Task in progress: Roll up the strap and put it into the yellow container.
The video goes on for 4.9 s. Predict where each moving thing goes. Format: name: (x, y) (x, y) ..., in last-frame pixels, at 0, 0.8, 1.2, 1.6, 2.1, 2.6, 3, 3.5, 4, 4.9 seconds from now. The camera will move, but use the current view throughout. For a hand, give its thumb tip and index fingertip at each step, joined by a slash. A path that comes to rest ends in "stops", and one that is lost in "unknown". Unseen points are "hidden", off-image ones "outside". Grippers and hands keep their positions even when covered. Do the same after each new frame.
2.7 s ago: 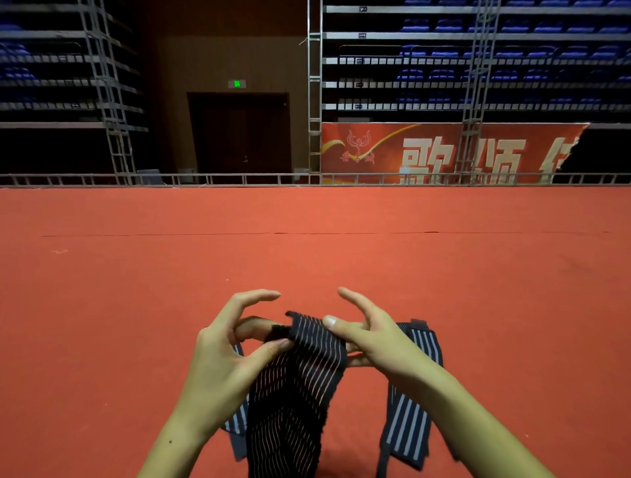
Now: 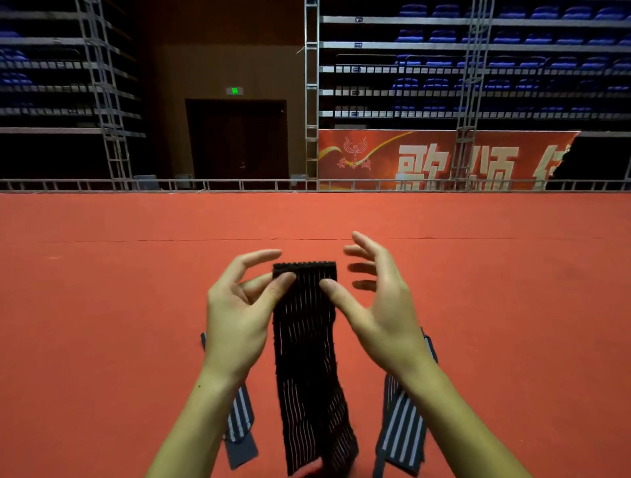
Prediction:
black strap with thin pinstripes: (309, 360) (312, 359) (320, 378) (318, 431) outside outside outside outside outside outside
left hand: (291, 278)/(283, 256) (291, 259)/(286, 248) (301, 297)/(290, 266) (299, 353)/(295, 325) (299, 421)/(290, 377) outside outside outside unknown
right hand: (325, 280)/(351, 235) (342, 280)/(334, 267) (344, 302)/(335, 293) (336, 351)/(334, 340) (354, 430)/(350, 394) outside outside outside outside outside

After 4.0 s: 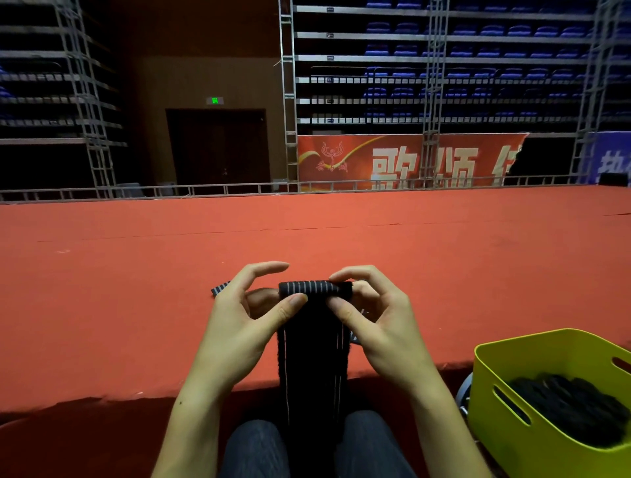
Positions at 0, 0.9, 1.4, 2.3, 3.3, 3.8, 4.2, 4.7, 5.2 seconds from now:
black strap with thin pinstripes: (314, 340) (317, 338) (311, 340) (320, 330) (313, 324) (309, 320) (315, 321) (309, 308) (320, 298)
left hand: (300, 296)/(291, 265) (303, 302)/(293, 269) (299, 298)/(292, 268) (299, 302)/(297, 264) (300, 312)/(295, 268) (300, 309)/(293, 272) (305, 309)/(295, 273) (298, 307)/(284, 261) (302, 297)/(294, 273)
right hand: (333, 299)/(333, 279) (336, 301)/(337, 281) (348, 314)/(344, 282) (338, 292)/(336, 267) (335, 307)/(335, 282) (333, 313)/(341, 277) (332, 310)/(333, 288) (328, 309)/(331, 280) (335, 320)/(335, 289)

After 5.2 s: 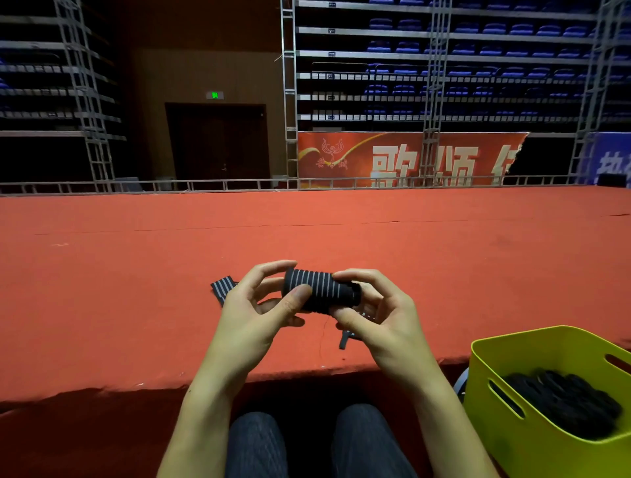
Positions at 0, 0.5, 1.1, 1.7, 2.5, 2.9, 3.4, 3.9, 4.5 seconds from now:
black strap with thin pinstripes: (321, 291) (321, 286) (396, 282) (561, 334) (626, 399) outside (623, 419) (615, 418) hidden
left hand: (304, 289)/(296, 265) (310, 300)/(299, 266) (384, 288)/(377, 270) (535, 339)/(524, 309) (550, 355)/(541, 324) (542, 355)/(535, 324) (532, 349)/(527, 322) (520, 343)/(514, 315) (420, 306)/(409, 281)
right hand: (335, 312)/(336, 282) (334, 301)/(338, 272) (406, 299)/(412, 267) (573, 351)/(577, 324) outside/(615, 376) outside/(628, 390) outside/(616, 399) (623, 427)/(623, 388) (455, 313)/(457, 293)

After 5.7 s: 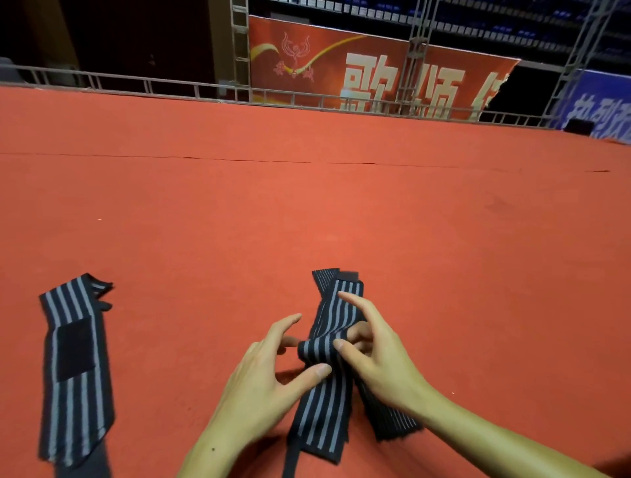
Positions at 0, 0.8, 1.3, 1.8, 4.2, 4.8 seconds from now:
black wrist wrap with wide grey stripes: (329, 360) (290, 452) outside (61, 391) outside outside
black wrist wrap with wide grey stripes: (76, 365) (76, 365) (76, 365) (76, 365) (42, 355) (29, 301)
left hand: (326, 372)/(303, 314) (272, 403)/(260, 375) (98, 411)/(56, 320) outside outside outside
right hand: (341, 340)/(340, 293) (307, 439)/(308, 353) (143, 466)/(175, 330) (115, 448)/(171, 310) (44, 400)/(31, 337) (37, 270)/(19, 201)

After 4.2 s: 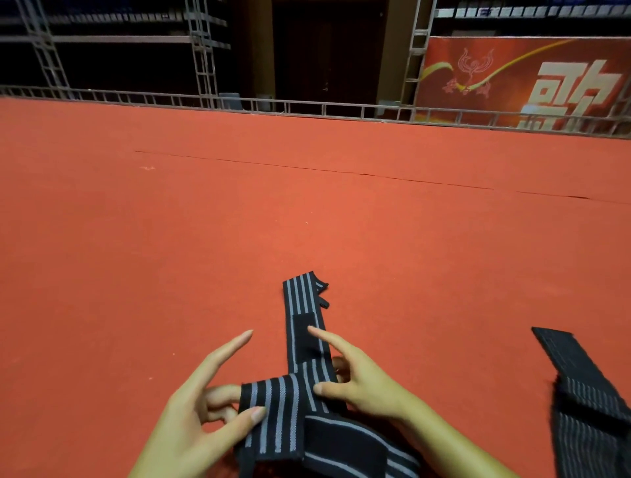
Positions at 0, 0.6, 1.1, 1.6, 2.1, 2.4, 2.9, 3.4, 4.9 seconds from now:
black wrist wrap with wide grey stripes: (306, 434) (298, 462) (346, 452) (416, 439) (444, 394) (496, 458) outside outside outside
black wrist wrap with wide grey stripes: (308, 340) (352, 306) (485, 333) outside outside outside outside outside (590, 402)
left hand: (271, 410)/(250, 331) (246, 439)/(228, 337) (274, 350)/(244, 258) (388, 263)/(357, 152) (441, 206)/(409, 118) (507, 266)/(488, 145) outside outside/(622, 201) (399, 307)/(442, 217)
right hand: (314, 383)/(310, 324) (365, 280)/(370, 220) (508, 202)/(532, 117) outside outside outside outside (575, 338)/(564, 253) (614, 306)/outside

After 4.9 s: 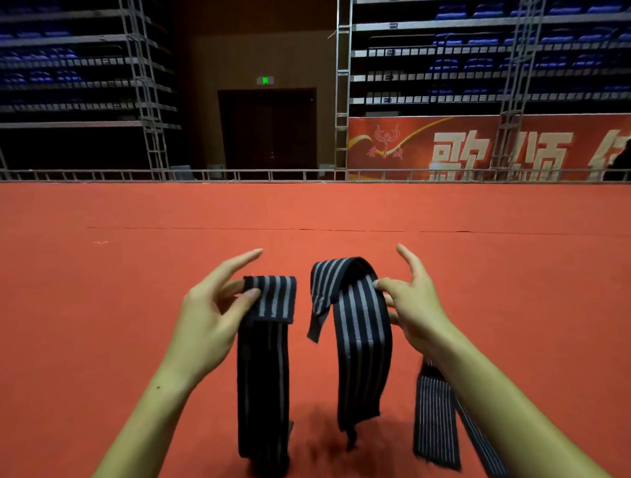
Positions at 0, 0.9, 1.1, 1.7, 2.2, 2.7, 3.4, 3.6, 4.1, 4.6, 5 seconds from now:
black wrist wrap with wide grey stripes: (264, 365) (279, 377) (273, 374) (285, 370) (285, 369) (287, 383) (288, 405) (286, 399) (286, 389) (283, 377) (283, 383)
black wrist wrap with wide grey stripes: (359, 330) (338, 348) (332, 365) (355, 345) (349, 335) (353, 345) (346, 386) (337, 381) (338, 386) (323, 367) (344, 371)
left hand: (255, 292)/(260, 253) (304, 320)/(306, 270) (296, 306)/(280, 254) (284, 303)/(287, 265) (285, 304)/(290, 270) (303, 322)/(320, 280) (321, 335)/(344, 304) (317, 327)/(333, 299) (311, 327)/(312, 294) (289, 308)/(282, 280) (293, 316)/(288, 286)
right hand: (375, 287)/(393, 245) (348, 288)/(358, 266) (356, 289)/(362, 258) (367, 283)/(370, 241) (362, 301)/(371, 249) (355, 306)/(357, 241) (340, 309)/(341, 276) (337, 300)/(341, 272) (339, 310)/(328, 272) (336, 361)/(322, 302) (326, 350)/(324, 273)

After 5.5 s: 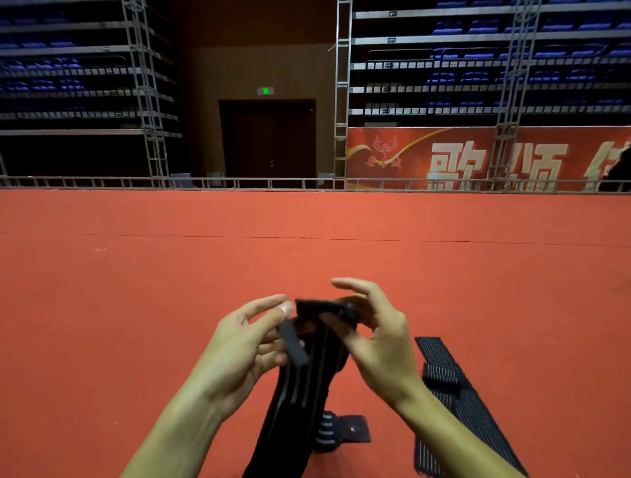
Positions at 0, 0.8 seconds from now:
black wrist wrap with wide grey stripes: (298, 389) (303, 367)
left hand: (289, 305)/(290, 296) (300, 287)/(277, 261)
right hand: (333, 317)/(337, 283) (334, 282)/(318, 282)

